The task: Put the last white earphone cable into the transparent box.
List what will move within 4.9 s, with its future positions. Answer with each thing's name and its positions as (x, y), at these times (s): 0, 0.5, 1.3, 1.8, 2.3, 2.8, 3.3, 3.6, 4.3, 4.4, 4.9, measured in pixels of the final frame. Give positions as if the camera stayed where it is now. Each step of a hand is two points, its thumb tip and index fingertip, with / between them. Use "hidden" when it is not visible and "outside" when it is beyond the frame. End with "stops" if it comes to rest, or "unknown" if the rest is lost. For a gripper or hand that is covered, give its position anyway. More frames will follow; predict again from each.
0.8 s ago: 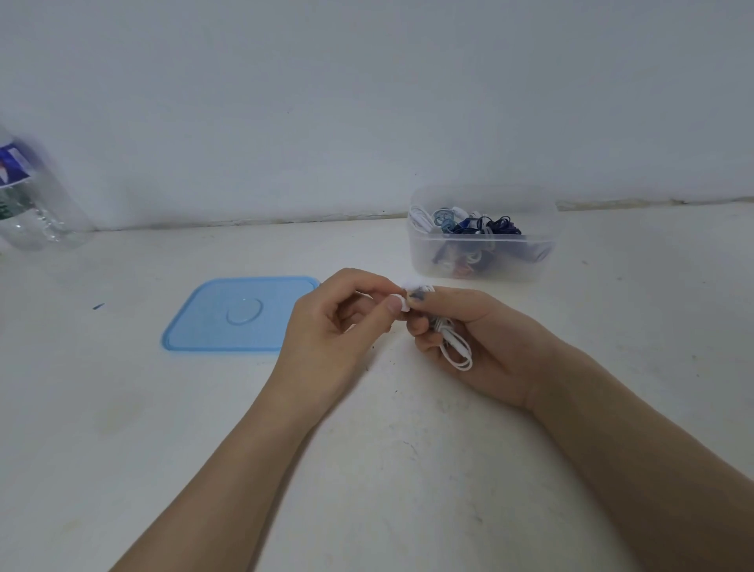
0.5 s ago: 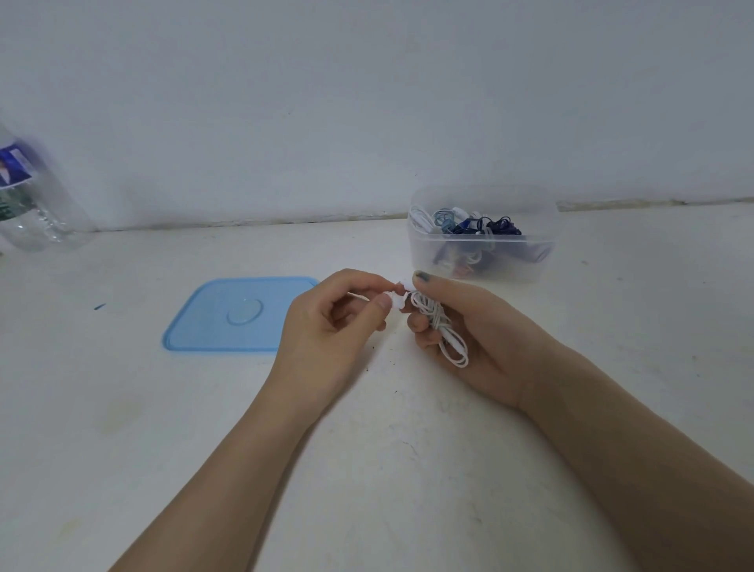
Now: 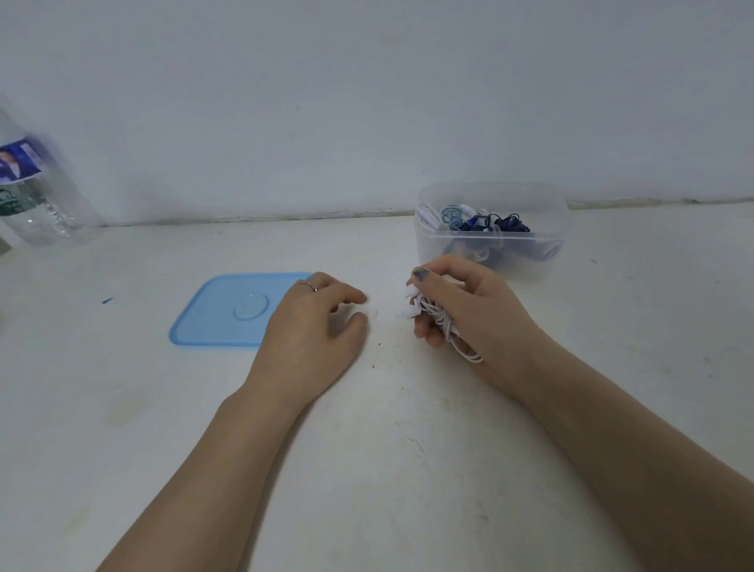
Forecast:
white earphone cable: (443, 321) (447, 325) (448, 324) (450, 324) (454, 323) (457, 321) (461, 322) (459, 321) (484, 191) (477, 207) (472, 232)
left hand: (359, 315)/(369, 301) (378, 299)/(378, 297) (397, 309)/(398, 302) (396, 310)/(397, 304) (394, 312)/(400, 301) (397, 301)/(406, 292) (402, 304)/(406, 295) (405, 299)/(403, 297) (416, 155)/(429, 154) (411, 168)/(422, 169) (419, 223)/(425, 228)
right hand: (415, 272)/(412, 287) (413, 288)/(407, 290) (414, 293)/(408, 288) (414, 293)/(414, 297) (414, 292)/(418, 297) (415, 291)/(423, 300) (416, 292)/(421, 300) (415, 293)/(421, 298) (469, 154)/(457, 165) (460, 174)/(461, 196) (461, 222)/(465, 223)

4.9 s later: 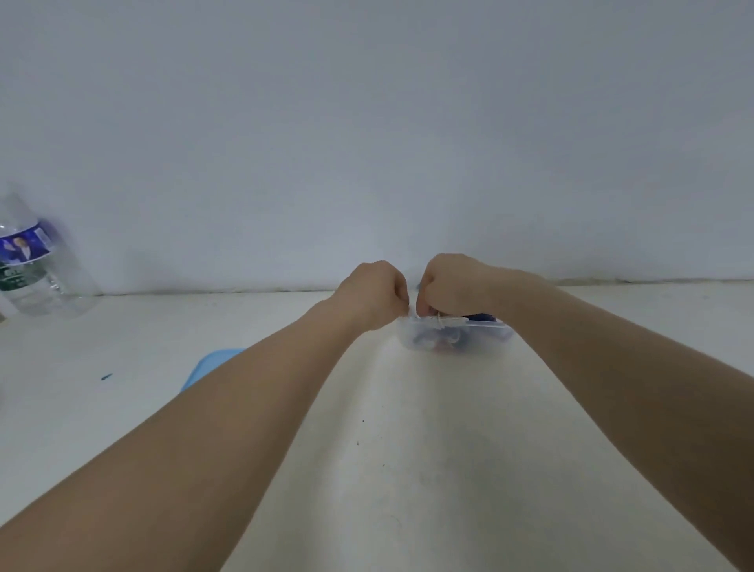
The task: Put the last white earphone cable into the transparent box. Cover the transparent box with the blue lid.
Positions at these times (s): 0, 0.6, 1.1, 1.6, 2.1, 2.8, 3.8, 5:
white earphone cable: (441, 318) (441, 329) stops
blue plastic lid: (218, 363) (218, 363) (218, 363) (258, 381) (269, 342) (432, 264) (448, 293) (447, 302)
left hand: (396, 306)/(402, 312) (401, 323)/(395, 320) (403, 311)/(393, 296) (248, 380)/(203, 355) (206, 327)/(203, 332) (374, 271)/(365, 248) (386, 299)/(382, 293) (407, 300)/(388, 297)
right hand: (431, 308)/(434, 309) (453, 308)/(457, 318) (443, 309)/(446, 316) (328, 352)/(320, 350) (320, 312)/(326, 315) (489, 245)/(499, 276) (513, 267)/(506, 285) (506, 289)/(503, 307)

